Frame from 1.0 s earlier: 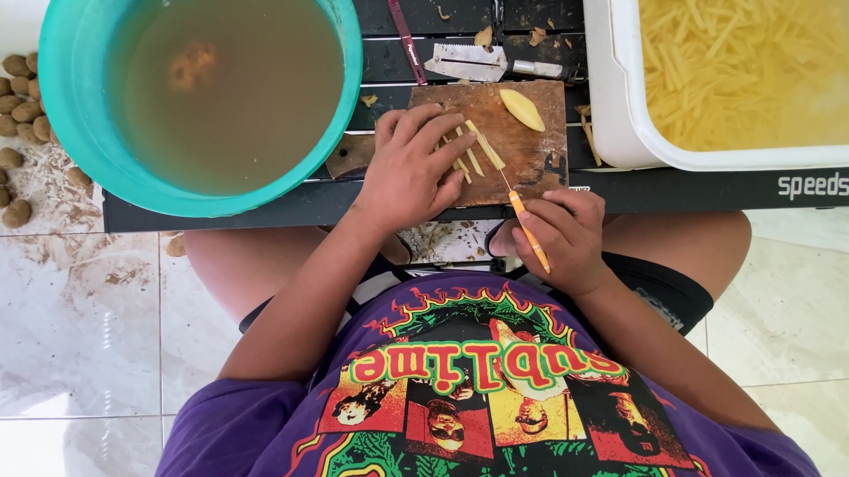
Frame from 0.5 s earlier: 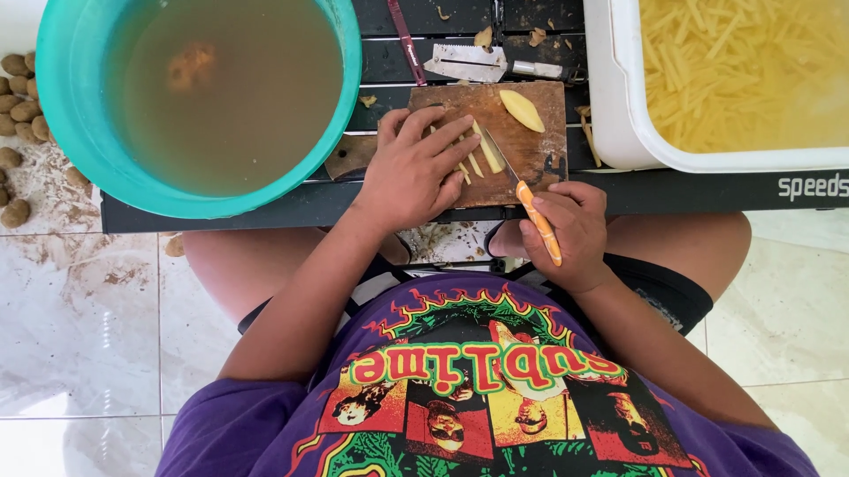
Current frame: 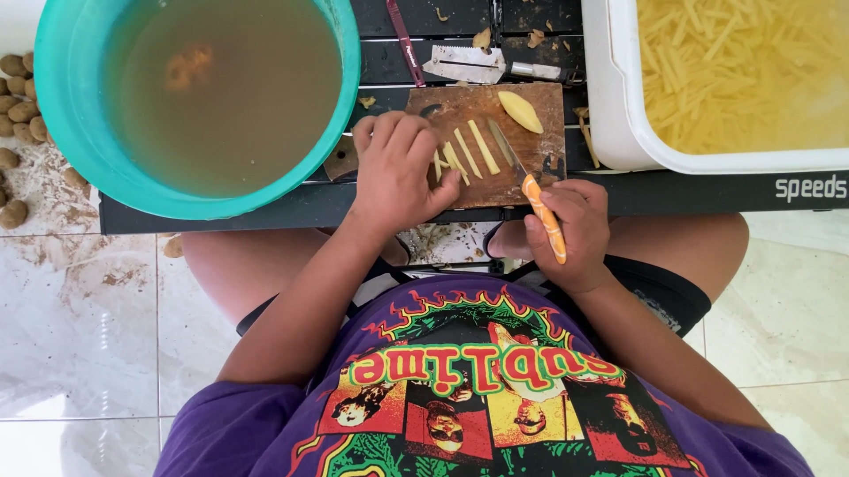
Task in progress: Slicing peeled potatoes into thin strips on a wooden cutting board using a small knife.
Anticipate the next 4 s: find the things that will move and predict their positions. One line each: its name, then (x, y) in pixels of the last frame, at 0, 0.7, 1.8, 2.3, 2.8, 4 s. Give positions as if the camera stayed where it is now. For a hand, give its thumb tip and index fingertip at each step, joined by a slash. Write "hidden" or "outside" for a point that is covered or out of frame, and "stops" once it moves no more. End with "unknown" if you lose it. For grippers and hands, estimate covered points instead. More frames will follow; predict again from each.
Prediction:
small orange-handled knife: (529, 188) (558, 165) (549, 168) stops
bunch of cut potato strips: (464, 154) (460, 155) (479, 166) (473, 159) stops
left hand: (460, 164)/(439, 145) (437, 171)/(441, 166) (478, 212)/(476, 167) (484, 195)/(468, 155) (478, 191)/(467, 175) (461, 187)/(462, 162)
right hand: (526, 215)/(539, 194) (585, 170)/(585, 153) (579, 171)/(574, 155) (579, 174)/(573, 156) (583, 177)/(573, 159) (589, 175)/(577, 157)

